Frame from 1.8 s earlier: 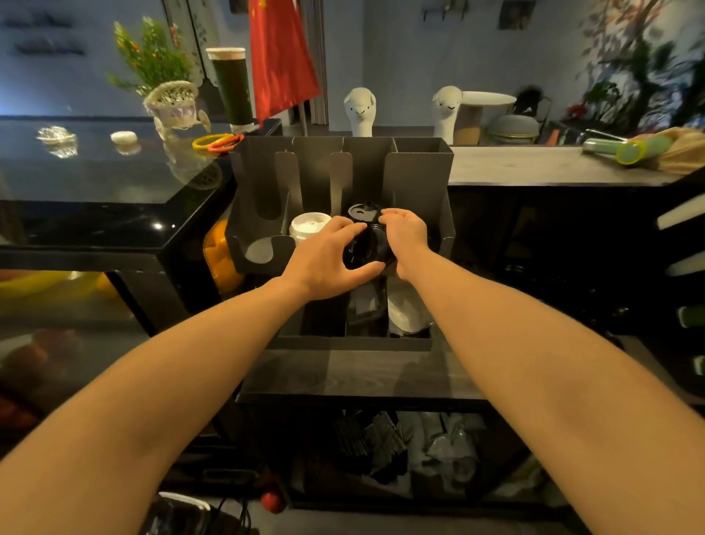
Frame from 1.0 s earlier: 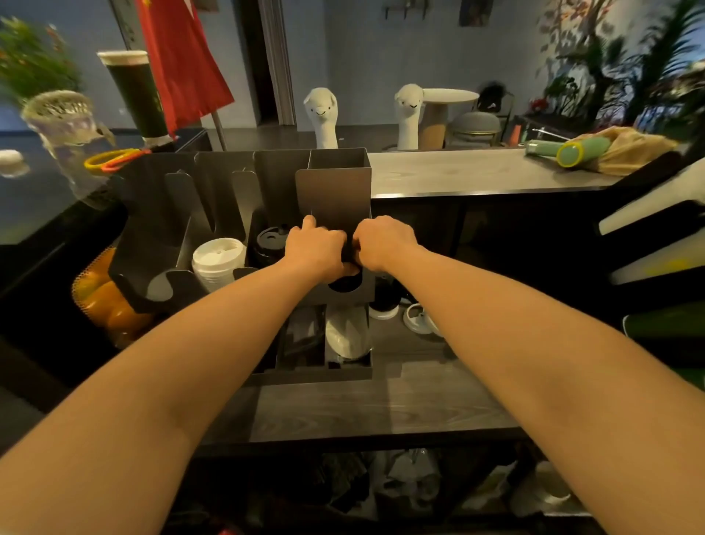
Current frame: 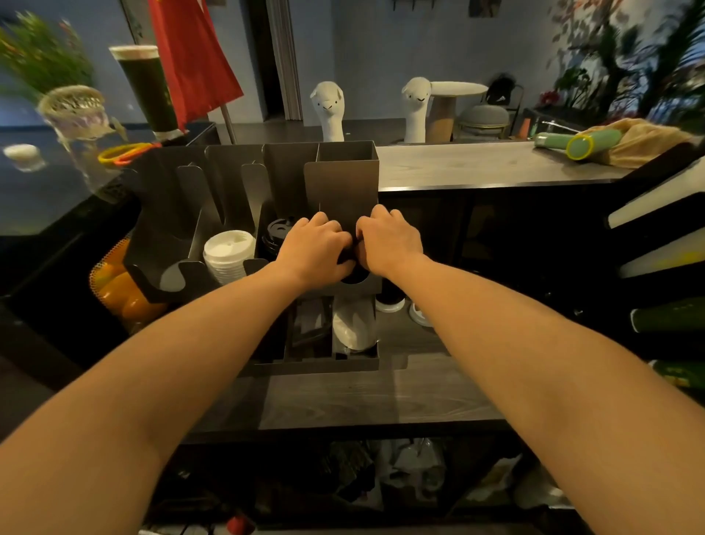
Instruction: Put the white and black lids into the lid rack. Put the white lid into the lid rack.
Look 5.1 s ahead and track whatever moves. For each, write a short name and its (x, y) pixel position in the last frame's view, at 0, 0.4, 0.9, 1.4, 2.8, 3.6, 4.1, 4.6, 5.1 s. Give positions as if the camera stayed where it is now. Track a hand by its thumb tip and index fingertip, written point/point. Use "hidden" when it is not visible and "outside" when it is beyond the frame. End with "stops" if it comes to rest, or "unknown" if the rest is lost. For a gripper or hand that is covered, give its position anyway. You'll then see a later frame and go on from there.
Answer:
white cup lid: (420, 315) (420, 315) (420, 315) (420, 315) (419, 317) (379, 343) (294, 348) (225, 277) (224, 235)
white cup lid: (447, 313) (447, 313) (447, 313) (447, 313) (460, 306) (413, 332) (336, 365) (290, 335) (281, 298)
left hand: (355, 259)/(346, 248) (369, 299)/(357, 296) (428, 371)/(420, 352) (443, 351)/(433, 330) (432, 336)/(406, 317) (397, 364)/(367, 343) (312, 372)/(276, 310) (241, 294)/(206, 252) (235, 250)/(214, 223)
right hand: (359, 243)/(360, 232) (384, 281)/(392, 269) (450, 360)/(457, 345) (452, 341)/(461, 318) (445, 318)/(463, 322) (403, 333)/(415, 347) (335, 332)/(337, 315) (261, 293)/(260, 251) (243, 273)/(243, 232)

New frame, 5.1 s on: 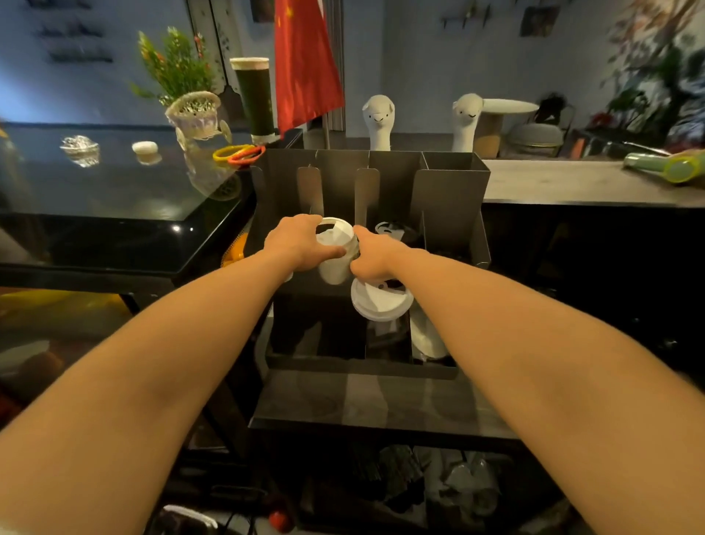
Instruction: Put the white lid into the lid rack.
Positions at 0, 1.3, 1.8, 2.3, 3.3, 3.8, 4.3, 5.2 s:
white cup lid: (381, 298) (377, 304) (371, 294) (375, 271) (338, 238) stops
left hand: (344, 248)/(322, 222) (348, 252)/(319, 241) (344, 244)/(333, 226) (375, 277)/(362, 240) (349, 250)/(315, 234) (355, 246)/(321, 232) (351, 246)/(319, 218) (427, 344)/(414, 346)
right hand: (352, 271)/(349, 232) (351, 283)/(351, 236) (354, 250)/(359, 234) (392, 230)/(398, 224) (352, 210)/(353, 214) (350, 235)/(349, 223) (354, 220)/(349, 210) (446, 330)/(444, 323)

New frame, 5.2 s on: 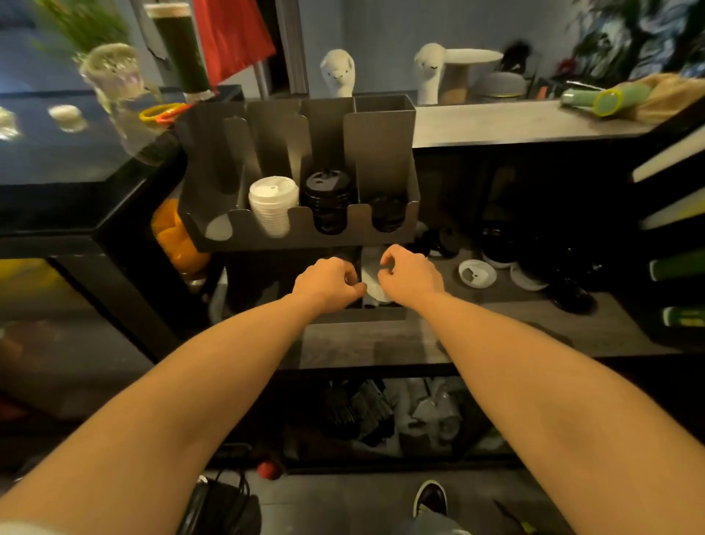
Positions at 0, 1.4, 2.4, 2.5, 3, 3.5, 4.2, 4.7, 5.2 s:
white cup lid: (477, 274) (491, 271) (485, 266) (486, 263) (476, 262) (421, 292) (294, 235) (274, 177) (276, 184)
white cup lid: (527, 277) (526, 276) (524, 261) (525, 260) (505, 274) (455, 320) (333, 272) (313, 234) (306, 238)
left hand: (367, 284)/(356, 288) (487, 308)/(475, 291) (480, 276)/(465, 278) (477, 266)/(462, 274) (451, 253)/(460, 276) (393, 272)/(397, 297) (317, 250)/(288, 227) (288, 189)/(265, 177) (289, 198)/(266, 190)
right hand: (384, 270)/(383, 264) (518, 301)/(522, 301) (511, 271)/(517, 280) (509, 271)/(512, 278) (498, 268)/(497, 276) (434, 278)/(452, 307) (321, 220)/(319, 238) (284, 212)/(287, 169) (283, 215)/(295, 171)

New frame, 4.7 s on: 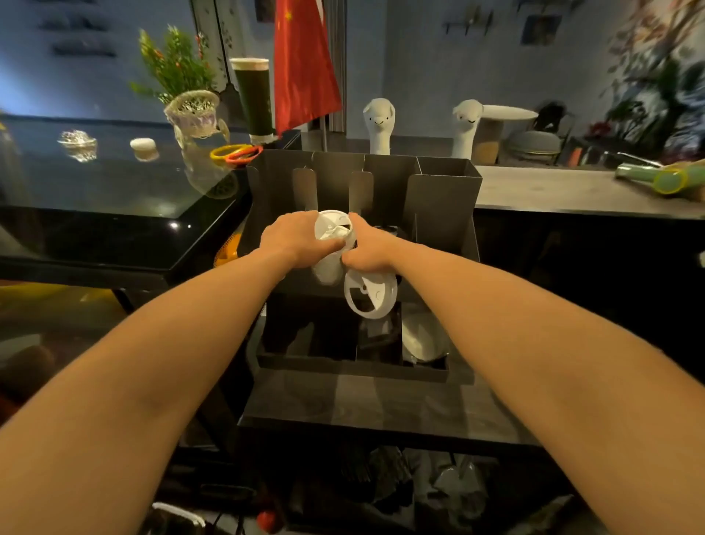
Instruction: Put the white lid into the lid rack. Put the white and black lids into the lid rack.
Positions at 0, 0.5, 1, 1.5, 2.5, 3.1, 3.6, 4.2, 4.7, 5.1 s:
white cup lid: (370, 291) (361, 293) (364, 301) (350, 287) (330, 242) (332, 229) (331, 232) stops
left hand: (345, 239)/(322, 224) (343, 246)/(318, 235) (343, 247)/(319, 223) (325, 250)/(322, 244) (342, 253)/(322, 224) (349, 236)/(322, 229) (324, 234)/(321, 224) (331, 306)/(328, 319) (472, 376)/(464, 386) (560, 386)/(550, 373)
right hand: (341, 264)/(347, 220) (337, 264)/(351, 221) (341, 274)/(352, 221) (348, 245)/(352, 237) (350, 230)/(352, 223) (353, 226)/(353, 222) (353, 228)/(353, 222) (348, 313)/(345, 306) (497, 372)/(495, 369) (589, 381)/(589, 376)

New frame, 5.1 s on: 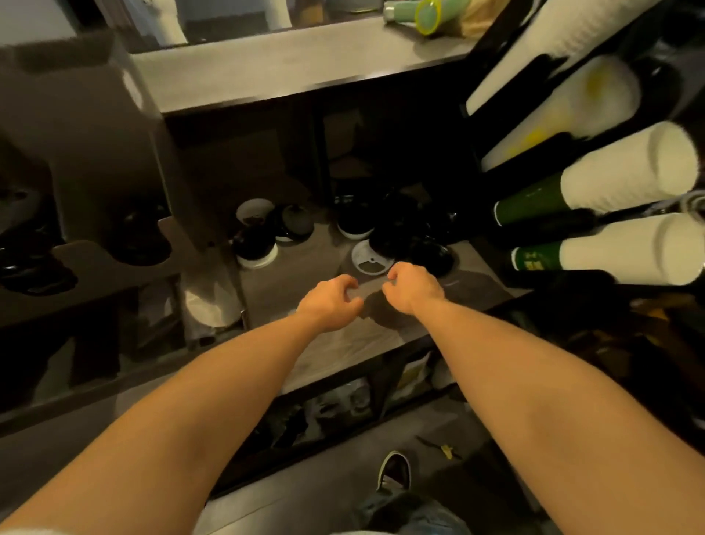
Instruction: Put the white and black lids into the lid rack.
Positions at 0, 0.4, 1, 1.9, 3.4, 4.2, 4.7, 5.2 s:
white cup lid: (371, 258) (371, 258) (366, 259) (350, 267) (88, 368) outside outside outside
black cup lid: (391, 239) (391, 239) (388, 262) (383, 264) (155, 363) outside outside outside
left hand: (361, 299)/(355, 286) (379, 287)/(370, 270) (382, 284)/(369, 289) (352, 281)/(344, 282) (93, 402)/(56, 321) outside outside outside
right hand: (387, 282)/(391, 273) (389, 271)/(396, 242) (380, 278)/(400, 270) (370, 276)/(399, 252) (81, 345)/(106, 344) outside outside outside

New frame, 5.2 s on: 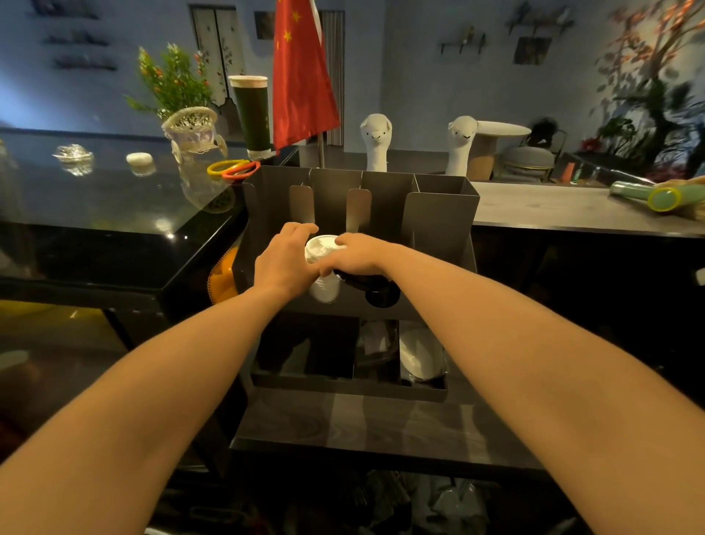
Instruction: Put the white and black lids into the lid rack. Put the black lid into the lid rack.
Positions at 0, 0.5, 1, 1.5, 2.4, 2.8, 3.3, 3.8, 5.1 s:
black cup lid: (362, 279) (362, 275) (400, 293) (446, 266) (438, 281) (435, 278) (440, 287) (440, 287) hidden
left hand: (328, 262)/(313, 227) (361, 309)/(346, 247) (417, 328)/(396, 271) (461, 286)/(431, 244) (449, 298)/(407, 270) (442, 295)/(422, 261) (433, 288)/(426, 259) (499, 390)/(494, 371) (479, 357)/(452, 342)
right hand: (318, 269)/(329, 252) (361, 242)/(362, 252) (409, 261)/(400, 272) (469, 255)/(472, 248) (454, 284)/(454, 284) (450, 280)/(450, 274) (459, 298)/(464, 276) (507, 398)/(519, 379) (476, 325)/(500, 319)

